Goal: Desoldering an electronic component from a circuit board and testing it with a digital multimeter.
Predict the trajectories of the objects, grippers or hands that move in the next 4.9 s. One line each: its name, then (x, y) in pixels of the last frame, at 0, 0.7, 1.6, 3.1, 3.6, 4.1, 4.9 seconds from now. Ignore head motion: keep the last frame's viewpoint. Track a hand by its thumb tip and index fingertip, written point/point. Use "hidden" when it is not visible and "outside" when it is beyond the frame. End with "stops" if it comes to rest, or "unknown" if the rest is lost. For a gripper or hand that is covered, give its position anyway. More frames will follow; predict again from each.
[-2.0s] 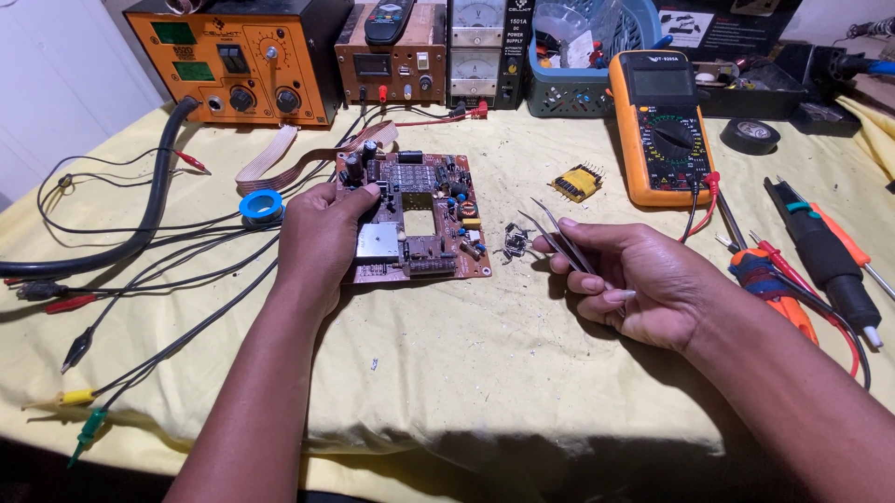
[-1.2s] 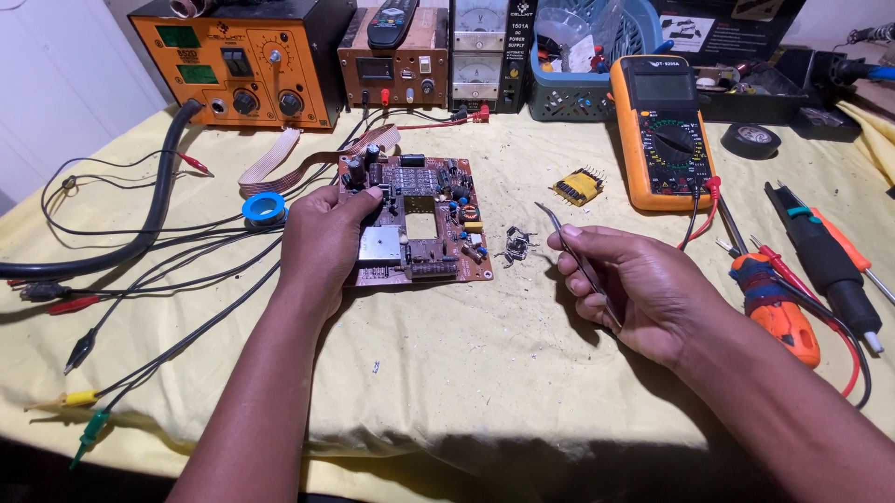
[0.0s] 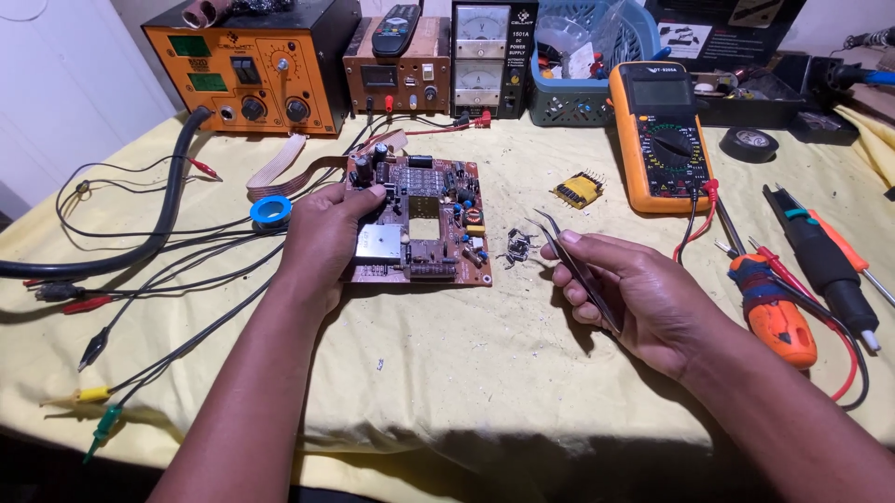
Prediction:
brown circuit board: (420, 222) (428, 152) (444, 181) stops
curved metal tweezers: (579, 271) (581, 271) (577, 272) hidden hidden (875, 254) (879, 257)
left hand: (386, 190)/(382, 191) (395, 113)/(388, 119) (410, 155)/(388, 150) (435, 235)/(444, 231) (430, 228)/(441, 221) (475, 213)/(495, 202) (495, 223)/(495, 220)

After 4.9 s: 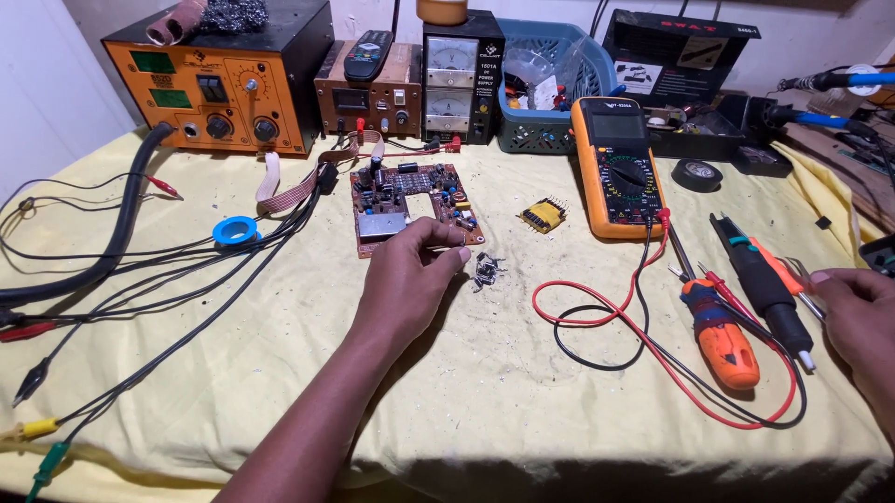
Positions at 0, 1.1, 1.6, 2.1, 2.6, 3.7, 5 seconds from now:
curved metal tweezers: (811, 281) hidden hidden hidden hidden hidden (785, 287)
orange digital multimeter: (618, 168) (615, 167) (601, 144) (603, 140) (607, 151) (600, 153) (600, 153)
black multimeter probe: (748, 321) hidden hidden hidden hidden hidden (595, 300)
red multimeter probe: (733, 300) (733, 300) (733, 300) (733, 300) (733, 300) (732, 293) (623, 292)
left hand: (466, 247)/(466, 244) (459, 235)/(449, 262) (457, 238)/(450, 262) (455, 248)/(453, 255) (460, 241)/(457, 260) (456, 239)/(456, 253) (459, 241)/(471, 229)
right hand: (819, 271)/(808, 282) (583, 208)/(655, 149) (567, 184)/(641, 128) (567, 185)/(589, 125) (584, 158)/(616, 95) (722, 292)/(724, 266) (598, 307)/(587, 305)

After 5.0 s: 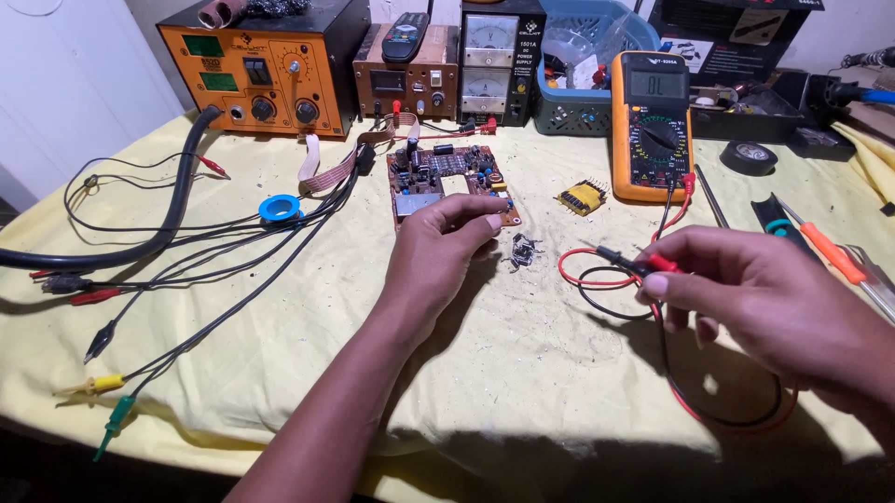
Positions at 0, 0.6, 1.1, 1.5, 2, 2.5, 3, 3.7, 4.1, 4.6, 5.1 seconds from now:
small two-lead electronic component: hidden hidden hidden hidden (528, 241) (534, 243) (550, 262) stops
black multimeter probe: (646, 274) (574, 281) (561, 286) (559, 293) (568, 290) (592, 298) (600, 319) (608, 322) stops
red multimeter probe: (673, 270) (602, 288) (584, 288) (578, 292) (586, 284) (620, 293) (610, 311) stops
left hand: (499, 217)/(512, 207) (506, 235)/(499, 226) (518, 240)/(515, 235) (520, 235)/(516, 231) (523, 241)/(503, 226) (532, 250)/(513, 228) (546, 266)/(528, 238) (548, 272)/(532, 244) stops
right hand: (643, 287)/(631, 285) (575, 295)/(580, 304) (560, 288)/(560, 298) (554, 296)/(558, 305) (562, 288)/(550, 288) (605, 251)/(564, 251) (561, 270)/(539, 247) (565, 273)/(547, 252) stops

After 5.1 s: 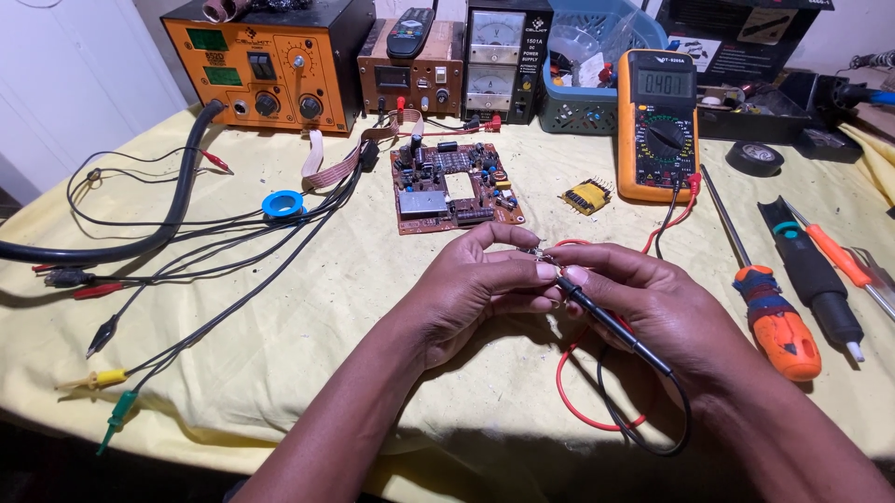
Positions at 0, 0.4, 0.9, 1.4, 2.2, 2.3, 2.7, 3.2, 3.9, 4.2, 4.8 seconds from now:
small two-lead electronic component: (557, 265) (558, 268) (557, 267) (558, 266) (553, 254) (552, 252) (559, 250) (572, 250) (589, 245) (591, 248) (604, 263)
black multimeter probe: (611, 324) (611, 324) (613, 323) (613, 322) (616, 318) (619, 319) (625, 317) (622, 316) (623, 319) (608, 331) (605, 357)
red multimeter probe: (613, 316) (613, 316) hidden hidden (628, 306) (629, 304) (639, 300) (640, 303) (655, 295) (669, 300) (667, 306)
left hand: (552, 274)/(534, 244) (552, 274)/(534, 244) (552, 272)/(533, 246) (553, 273)/(542, 248) (553, 264)/(541, 245) (549, 259)/(539, 241) (554, 258)/(541, 236) (567, 256)/(549, 236) (579, 243)/(551, 228) (585, 251)/(558, 229) (606, 277)/(584, 243)
right hand: (569, 275)/(550, 255) (568, 276)/(549, 255) (568, 274)/(549, 255) (571, 275)/(551, 253) (581, 278)/(572, 276) (585, 280)/(570, 272) (600, 275)/(583, 258) (598, 276)/(581, 257) (615, 265)/(602, 264) (631, 250)/(607, 233) (618, 267)/(589, 252)

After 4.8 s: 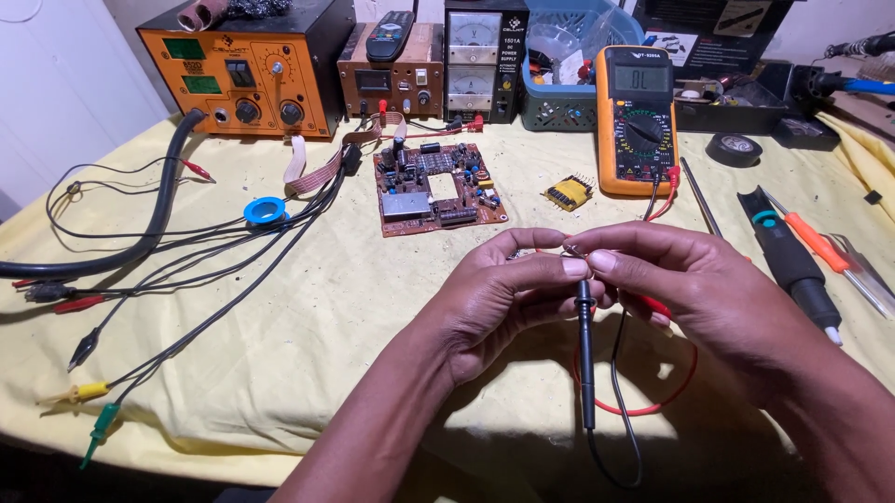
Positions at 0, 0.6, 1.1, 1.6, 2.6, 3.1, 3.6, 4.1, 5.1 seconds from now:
red multimeter probe: (643, 298) (651, 301) stops
left hand: (583, 272)/(563, 239) (591, 276)/(571, 240) stops
right hand: (595, 261)/(567, 247) (602, 264)/(578, 250) (605, 264)/(577, 250) (603, 265)/(578, 250) (611, 263)/(585, 248) (612, 264)/(586, 249) (612, 265)/(583, 251) stops

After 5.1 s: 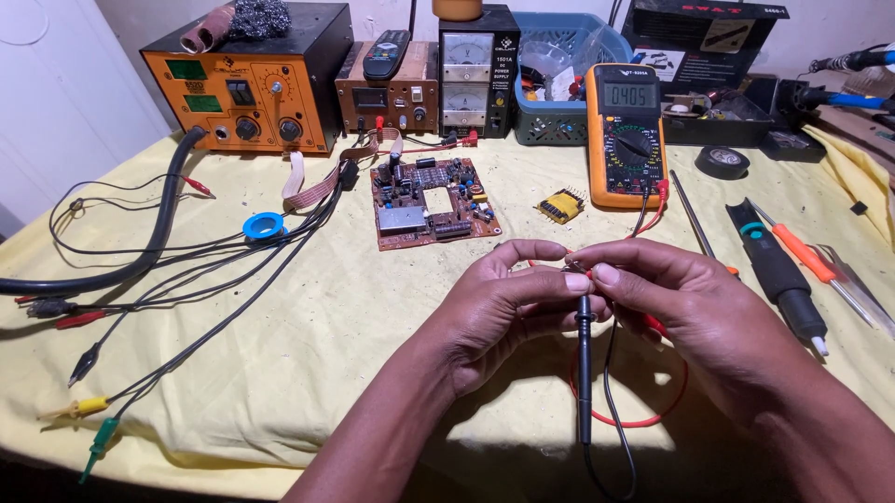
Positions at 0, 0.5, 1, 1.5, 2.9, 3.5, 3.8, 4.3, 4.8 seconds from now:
small two-lead electronic component: (580, 270) (579, 271) (579, 272) (580, 270) (578, 270) (578, 270) (578, 268) (555, 240) (544, 237)
black multimeter probe: (585, 366) (584, 367) (582, 368) (584, 367) (581, 367) (581, 367) (581, 365) (569, 323) (601, 329)
red multimeter probe: (642, 316) (642, 318) (642, 318) (643, 316) (643, 318) (641, 318) (642, 317) (614, 302) (634, 311)
left hand: (585, 287)/(565, 252) (586, 288)/(563, 257) (584, 289)/(563, 254) (584, 289)/(564, 253) (585, 290)/(566, 256) (584, 291)/(564, 255) (582, 286)/(564, 257) (556, 248)/(542, 231) (545, 244)/(535, 228)
right hand: (595, 275)/(569, 260) (596, 279)/(571, 262) (595, 279)/(569, 260) (596, 277)/(571, 262) (594, 277)/(570, 260) (593, 276)/(567, 263) (595, 275)/(572, 262) (559, 303)/(576, 302) (580, 301)/(600, 291)

